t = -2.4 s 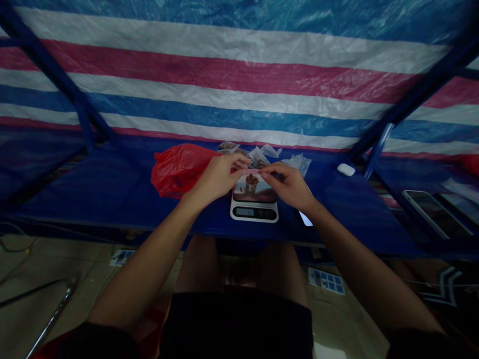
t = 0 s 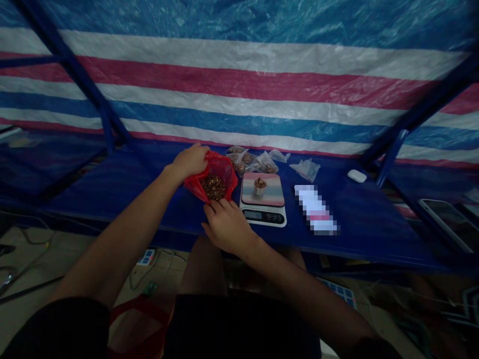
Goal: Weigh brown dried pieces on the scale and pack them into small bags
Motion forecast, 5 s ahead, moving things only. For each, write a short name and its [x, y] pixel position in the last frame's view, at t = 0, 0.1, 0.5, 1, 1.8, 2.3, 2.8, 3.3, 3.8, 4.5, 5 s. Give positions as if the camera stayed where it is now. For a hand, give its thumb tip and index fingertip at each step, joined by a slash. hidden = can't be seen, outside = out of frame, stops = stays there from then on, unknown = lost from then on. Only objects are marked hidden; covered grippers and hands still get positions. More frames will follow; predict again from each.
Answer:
right hand: [204, 223]/[206, 212] [206, 220]/[206, 213] [216, 188]/[210, 185] [216, 182]/[212, 185] [216, 187]/[210, 188] [219, 183]/[208, 186] [216, 181]/[209, 182] [256, 172]/[255, 174] [259, 180]/[257, 182] [262, 181]/[257, 181] [287, 176]/[283, 173]

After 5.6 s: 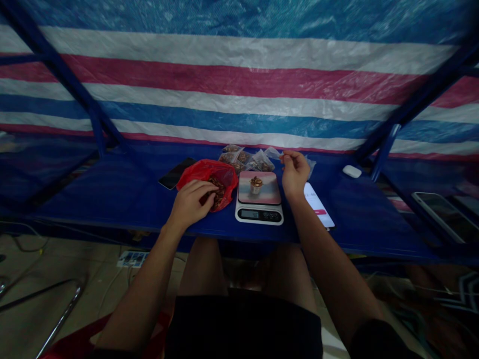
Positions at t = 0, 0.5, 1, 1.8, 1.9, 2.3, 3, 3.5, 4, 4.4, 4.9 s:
small clear plastic cup: [256, 185] [256, 185] [256, 185] [256, 185] [256, 185] [256, 185] [256, 185] [256, 185] [257, 185] [257, 183] [260, 177]
small clear zip bag: hidden hidden hidden hidden hidden hidden [261, 157] [262, 157] [264, 155] [264, 150] [241, 129]
left hand: [213, 194]/[218, 191] [218, 198]/[220, 197] [218, 195]/[219, 196] [246, 173]/[247, 176] [252, 174]/[253, 176] [253, 177]/[257, 178] [254, 164]/[259, 149] [258, 164]/[261, 152] [260, 163]/[264, 152] [270, 155]/[263, 146] [252, 115]/[243, 121]
right hand: [286, 154]/[282, 153] [287, 159]/[283, 158] [291, 164]/[286, 163] [286, 161]/[281, 162] [283, 161]/[277, 163] [283, 161]/[276, 163] [262, 182]/[263, 169] [252, 191]/[257, 179] [255, 189]/[256, 180] [255, 187]/[257, 178] [259, 181]/[259, 171]

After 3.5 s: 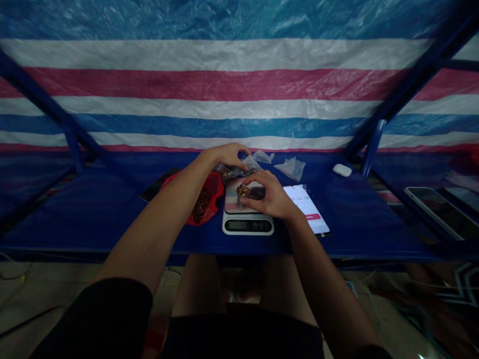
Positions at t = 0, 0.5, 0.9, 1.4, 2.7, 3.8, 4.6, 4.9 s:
small clear plastic cup: [242, 194] [244, 194] [245, 192] [247, 185] [239, 191] [238, 166] [242, 189] [242, 189]
small clear zip bag: [251, 163] [252, 161] [251, 156] [223, 137] [222, 193] [221, 180] [223, 163] [224, 165]
left hand: [246, 171]/[250, 157] [248, 169]/[252, 157] [257, 160]/[250, 151] [232, 121]/[225, 128] [238, 204]/[236, 184] [230, 183]/[228, 165] [227, 153]/[222, 137] [237, 170]/[222, 143]
right hand: [239, 201]/[244, 188] [242, 198]/[243, 189] [243, 197]/[244, 187] [245, 190]/[245, 179] [236, 198]/[235, 185] [240, 176]/[233, 152] [223, 158]/[221, 156] [225, 163]/[227, 167]

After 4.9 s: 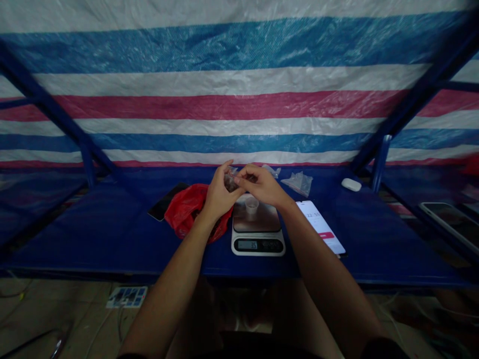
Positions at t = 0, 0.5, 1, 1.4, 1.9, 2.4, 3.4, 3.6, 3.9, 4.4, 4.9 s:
small clear zip bag: [234, 182] [238, 173] [264, 171] [261, 173] [243, 176] [241, 180] [240, 180] [241, 182] [242, 182] stops
left hand: [246, 186]/[231, 161] [241, 179]/[238, 172] [228, 176]/[229, 173] [221, 189]/[222, 187] [238, 167]/[237, 174] [235, 167]/[236, 173] [235, 168]/[235, 172] [241, 172]/[240, 174] [242, 174]/[242, 175] [236, 170]/[238, 173] [231, 167]/[234, 170]
right hand: [235, 181]/[237, 185] [245, 168]/[247, 164] [268, 163]/[268, 166] [266, 165]/[265, 169] [251, 165]/[252, 169] [247, 168]/[249, 175] [246, 173]/[247, 176] [245, 174]/[246, 176] [243, 175]/[245, 178] [246, 173]/[247, 176] [251, 170]/[252, 172]

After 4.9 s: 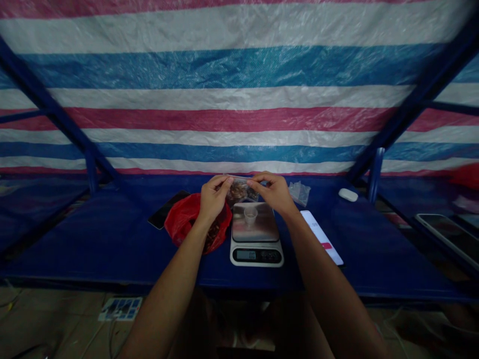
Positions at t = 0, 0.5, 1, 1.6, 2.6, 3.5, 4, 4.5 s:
red plastic bag of dried pieces: [196, 222] [196, 222] [196, 222] [194, 218] [194, 222] [184, 219] stops
small clear zip bag: [240, 188] [251, 191] stops
small clear zip bag: hidden [279, 189] [270, 186] [276, 198] stops
left hand: [230, 177]/[233, 180] [231, 187]/[231, 188] [206, 187]/[204, 181] [186, 199]/[188, 197] [174, 204]/[187, 192] [190, 219]/[193, 221] [188, 225]/[193, 220] [192, 237]/[194, 227]
right hand: [250, 180]/[251, 182] [281, 195]/[275, 189] [266, 188]/[262, 183] [214, 241]/[212, 241] [219, 220]/[212, 225] [221, 239]/[216, 241] stops

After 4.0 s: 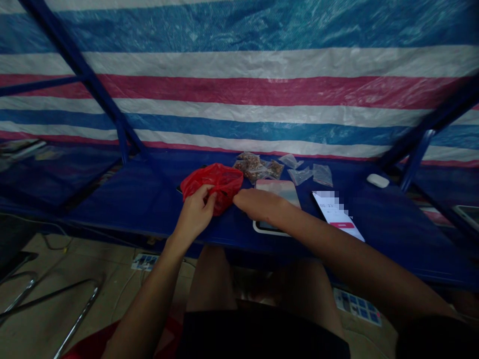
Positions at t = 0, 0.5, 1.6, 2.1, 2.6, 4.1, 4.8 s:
left hand: [215, 193]/[219, 189] [219, 203]/[220, 196] [242, 221]/[247, 216] [244, 213]/[248, 218] [275, 184]/[283, 185] [218, 208]/[224, 202] [220, 199]/[225, 200]
right hand: [245, 206]/[239, 209] [246, 207]/[240, 211] [283, 185]/[274, 188] [278, 179]/[276, 185] [286, 170]/[281, 174] [231, 198]/[227, 199] [234, 190]/[231, 193]

